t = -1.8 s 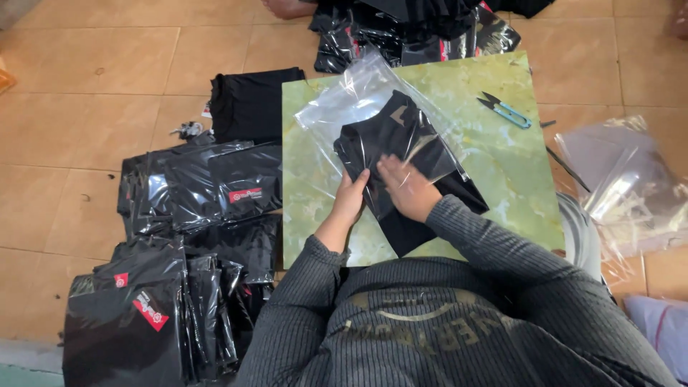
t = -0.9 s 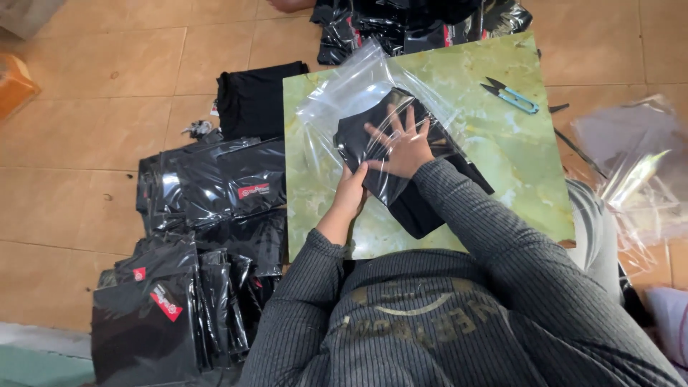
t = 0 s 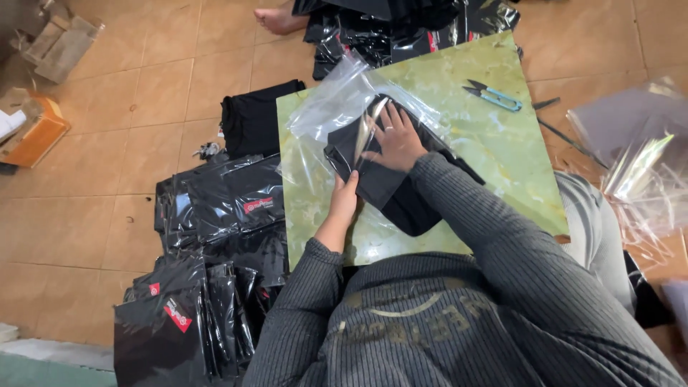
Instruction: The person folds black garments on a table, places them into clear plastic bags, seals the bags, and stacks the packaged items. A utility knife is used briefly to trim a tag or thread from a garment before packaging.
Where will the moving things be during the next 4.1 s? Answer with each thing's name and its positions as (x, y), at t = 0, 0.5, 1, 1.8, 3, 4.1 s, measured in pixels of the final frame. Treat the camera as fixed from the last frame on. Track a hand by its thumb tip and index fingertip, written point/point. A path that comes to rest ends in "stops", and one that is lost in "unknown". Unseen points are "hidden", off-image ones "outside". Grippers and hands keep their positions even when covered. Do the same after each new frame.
folded black garment with red tag: (399, 163) (402, 166) (399, 166) (393, 171) (397, 184) (382, 153)
clear self-seal plastic bag: (376, 132) (379, 132) (379, 125) (378, 132) (385, 151) (382, 151)
left hand: (353, 167)/(343, 162) (362, 177)/(361, 179) (365, 194)/(361, 199) (354, 204)/(354, 205) (355, 231)/(357, 232) (353, 224)/(352, 228)
right hand: (363, 159)/(367, 118) (444, 150)/(451, 137) (440, 159)/(448, 152) (454, 175)/(446, 178) (464, 204)/(456, 209) (452, 205)/(449, 210)

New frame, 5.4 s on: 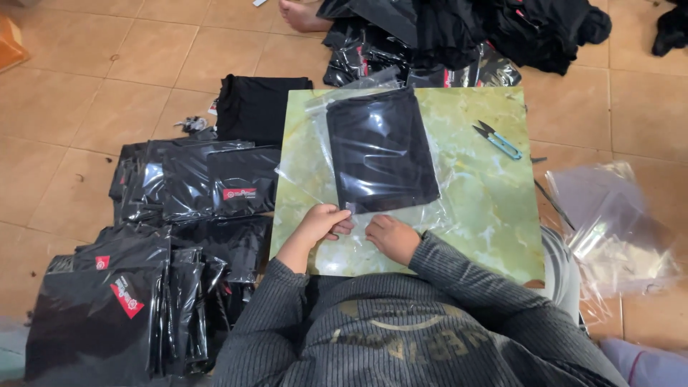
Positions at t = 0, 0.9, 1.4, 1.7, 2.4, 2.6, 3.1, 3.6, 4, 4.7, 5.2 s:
folded black garment with red tag: (382, 152) (383, 151) (383, 151) (385, 153) (388, 152) (386, 150) (388, 153) (387, 153) (389, 152) (385, 151) (394, 144)
clear self-seal plastic bag: (382, 155) (383, 154) (383, 155) (385, 158) (388, 156) (387, 154) (387, 156) (387, 155) (389, 152) (385, 151) (394, 144)
thin clear adhesive backing strip: (371, 223) (454, 211) (593, 281) hidden hidden hidden hidden hidden hidden hidden hidden
left hand: (351, 212)/(348, 219) (349, 211)/(345, 219) (349, 210)/(349, 219) (347, 212)/(350, 221) (337, 219)/(336, 204) (345, 225)/(346, 215) (347, 228)/(348, 227) (346, 219)/(344, 222) (349, 206)/(347, 214) (348, 204)/(342, 208) (386, 226)/(373, 190)
right hand: (365, 238)/(369, 232) (487, 212)/(477, 208) (593, 275)/(596, 277) (601, 239)/(610, 242) (445, 209)/(446, 203) (444, 217)/(445, 213) (448, 215)/(447, 216) (450, 201)/(449, 201) (444, 188)/(446, 188) (442, 186)/(451, 186) (380, 220)/(376, 195)

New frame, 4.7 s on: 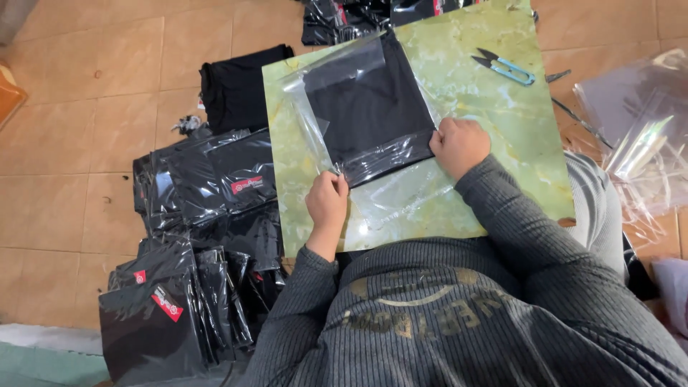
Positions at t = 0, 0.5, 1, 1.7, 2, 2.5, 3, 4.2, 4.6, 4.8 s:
folded black garment with red tag: (369, 111) (371, 101) (367, 107) (374, 114) (385, 98) (421, 127) (425, 124) (544, 97) (498, 81) (421, 134)
clear self-seal plastic bag: (369, 111) (371, 101) (367, 107) (374, 114) (385, 98) (421, 127) (425, 124) (544, 97) (498, 81) (421, 134)
stack of empty clear plastic bags: (360, 131) (360, 131) (360, 131) (360, 131) (360, 131) (360, 131) (342, 160) (337, 159) (368, 149) (351, 142)
left hand: (342, 176)/(337, 181) (384, 192)/(362, 157) (381, 189)/(347, 158) (349, 164)/(312, 138) (375, 184)/(337, 145) (410, 183)/(409, 149) (353, 150)/(321, 127) (333, 138)/(311, 112) (369, 126)/(352, 97) (357, 123)/(348, 96)
right hand: (439, 134)/(449, 132) (376, 188)/(366, 163) (423, 163)/(434, 125) (417, 174)/(410, 135) (446, 149)/(432, 133) (459, 155)/(454, 139) (457, 157)/(456, 138) (552, 169)/(529, 167) (534, 170)/(531, 162) (444, 185)/(421, 177)

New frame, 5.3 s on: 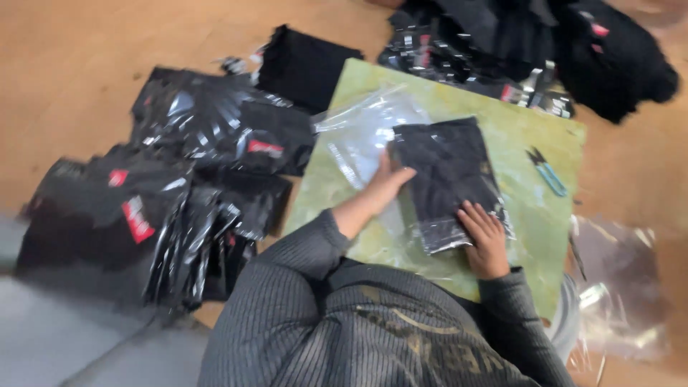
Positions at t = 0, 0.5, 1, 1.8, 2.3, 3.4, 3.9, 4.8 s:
folded black garment with red tag: (449, 183) (422, 123) (282, 129) (372, 124) (219, 113) stops
clear self-seal plastic bag: (449, 183) (422, 123) (282, 129) (372, 124) (219, 113) stops
stack of empty clear plastic bags: (382, 161) (418, 197) (409, 171) (430, 191) (411, 185) (411, 189) (414, 188) (413, 182)
single empty clear plastic bag: hidden (419, 134) (269, 134) (288, 154) (254, 201) (255, 172) (394, 209) (401, 166)
left hand: (418, 168)/(399, 150) (388, 135)/(373, 131) (264, 137)/(254, 133) (330, 127)/(313, 119) (256, 174)/(250, 162) (232, 131)/(226, 120) (433, 216)/(458, 203) (420, 174)/(427, 148)
right hand: (472, 244)/(458, 210) (439, 242)/(481, 198) (436, 239)/(462, 199) (442, 235)/(467, 197) (440, 241)/(461, 200) (437, 201)/(431, 180) (423, 170)/(432, 141) (468, 155)/(462, 147)

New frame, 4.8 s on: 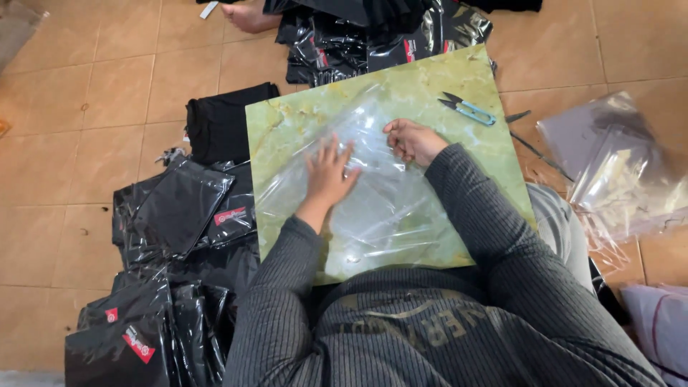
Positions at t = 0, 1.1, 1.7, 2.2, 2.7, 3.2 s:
stack of empty clear plastic bags: (360, 183) (339, 175) (332, 167) stops
single empty clear plastic bag: (339, 177) (319, 170) (304, 160) stops
blue thread snips: (468, 110) (340, 163) (321, 159) stops
left hand: (362, 173)/(356, 146) (290, 155)/(277, 134) (210, 120)/(190, 117) (252, 144)/(266, 155) (244, 130)/(262, 135) (245, 128)/(253, 131)
right hand: (394, 132)/(386, 128) (346, 161)/(340, 141) (321, 183)/(309, 165) (322, 181)/(308, 163) (316, 178)/(302, 161) (315, 177)/(301, 160)

